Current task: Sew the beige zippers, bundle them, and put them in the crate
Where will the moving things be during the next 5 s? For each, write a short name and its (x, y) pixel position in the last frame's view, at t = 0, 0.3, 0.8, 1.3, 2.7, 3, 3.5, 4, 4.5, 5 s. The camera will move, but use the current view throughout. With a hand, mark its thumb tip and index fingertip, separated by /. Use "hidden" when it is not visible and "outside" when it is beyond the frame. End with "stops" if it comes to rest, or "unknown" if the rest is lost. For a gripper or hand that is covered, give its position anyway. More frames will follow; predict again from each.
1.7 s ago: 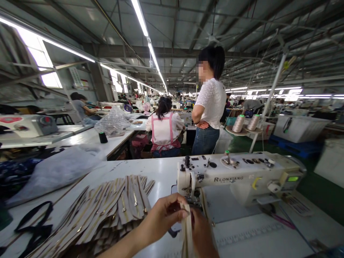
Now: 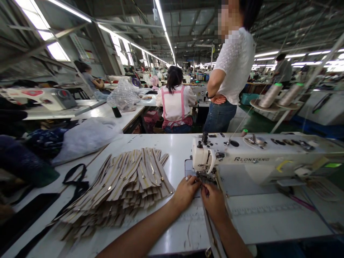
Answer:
beige zipper with gold teeth: (208, 224) (208, 223) (207, 222) (206, 221) (208, 222) (208, 222) (207, 223) (207, 222) (206, 217) (202, 203)
right hand: (205, 188)/(202, 186) (205, 188)/(201, 184) (204, 188)/(200, 185) (204, 189)/(200, 185) (203, 186)/(200, 182) (203, 186)/(200, 181) (204, 190)/(201, 185) (206, 200)/(202, 196) (206, 195)/(201, 194) (202, 185)/(199, 182)

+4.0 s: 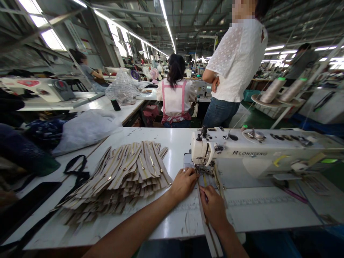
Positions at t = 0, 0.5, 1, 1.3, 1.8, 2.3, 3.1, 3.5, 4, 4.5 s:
beige zipper with gold teeth: (204, 211) (203, 206) (199, 194) (198, 189) (197, 189) (192, 195) (194, 219) (207, 222) (215, 232) (217, 229)
left hand: (197, 179)/(200, 176) (197, 179)/(199, 178) (195, 178)/(198, 177) (195, 177)/(198, 176) (195, 178)/(197, 178) (189, 185)/(186, 178) (189, 201)/(192, 205) (198, 206)/(203, 218) (207, 211)/(210, 221) (211, 217)/(219, 213)
right hand: (204, 191)/(199, 188) (203, 187)/(198, 186) (200, 177)/(197, 174) (200, 177)/(197, 172) (199, 177)/(196, 174) (191, 195)/(189, 190) (202, 214)/(202, 223) (216, 222)/(216, 235) (223, 229)/(223, 242) (228, 233)/(226, 241)

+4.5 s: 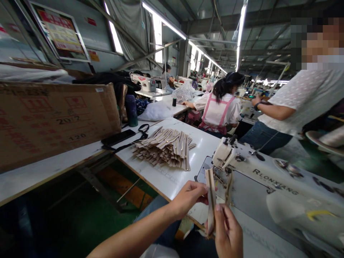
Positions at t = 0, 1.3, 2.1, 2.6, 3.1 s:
beige zipper with gold teeth: (211, 202) (217, 199) (205, 186) (172, 155) (159, 134)
left hand: (211, 190)/(217, 195) (219, 206)/(226, 194) (198, 171)/(202, 176) (175, 146)/(178, 153) (166, 134)/(163, 135)
right hand: (218, 208)/(214, 217) (224, 204)/(217, 212) (198, 194)/(196, 192) (185, 183)/(187, 175) unknown

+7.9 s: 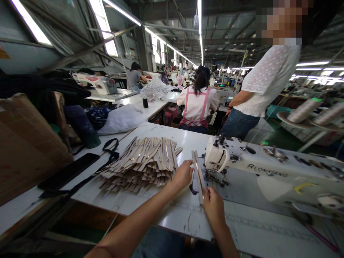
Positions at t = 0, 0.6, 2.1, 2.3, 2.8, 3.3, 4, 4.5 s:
beige zipper with gold teeth: (199, 179) (201, 178) (205, 175) stops
left hand: (194, 168)/(196, 164) (203, 178)/(205, 178) (206, 172)/(206, 175) (206, 172)/(207, 174) (205, 173)/(206, 175) (206, 182)/(209, 180) (204, 187)/(209, 187) (204, 187)/(209, 185)
right hand: (206, 189)/(204, 192) (209, 189)/(206, 187) (209, 186)/(207, 182) (209, 186)/(207, 183) (209, 186)/(207, 183) (210, 187)/(207, 184) (210, 195)/(208, 195) (210, 194)/(208, 193)

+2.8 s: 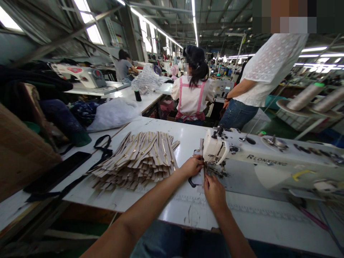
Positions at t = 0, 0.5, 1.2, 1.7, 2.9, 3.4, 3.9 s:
left hand: (203, 166)/(204, 168) (204, 175)/(207, 173) (202, 180)/(208, 180) (203, 180)/(207, 178) (202, 176)/(205, 164) (202, 177)/(204, 164) (200, 195)/(200, 193)
right hand: (208, 179)/(205, 175) (208, 179)/(205, 177) (209, 187)/(207, 187) (209, 186)/(207, 185) (208, 181)/(206, 174) (209, 179)/(206, 175) (213, 177)/(208, 174)

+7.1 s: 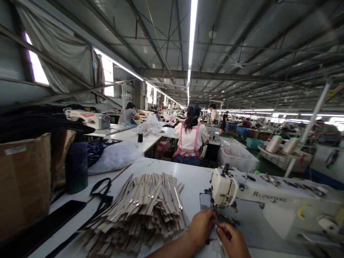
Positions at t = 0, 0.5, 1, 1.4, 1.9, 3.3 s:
beige zipper with gold teeth: (219, 235) (222, 241) outside outside outside outside
left hand: (213, 223)/(216, 222) (215, 224)/(217, 224) (220, 226)/(217, 227) (219, 224)/(218, 226) (217, 224)/(221, 221) (219, 220)/(219, 221)

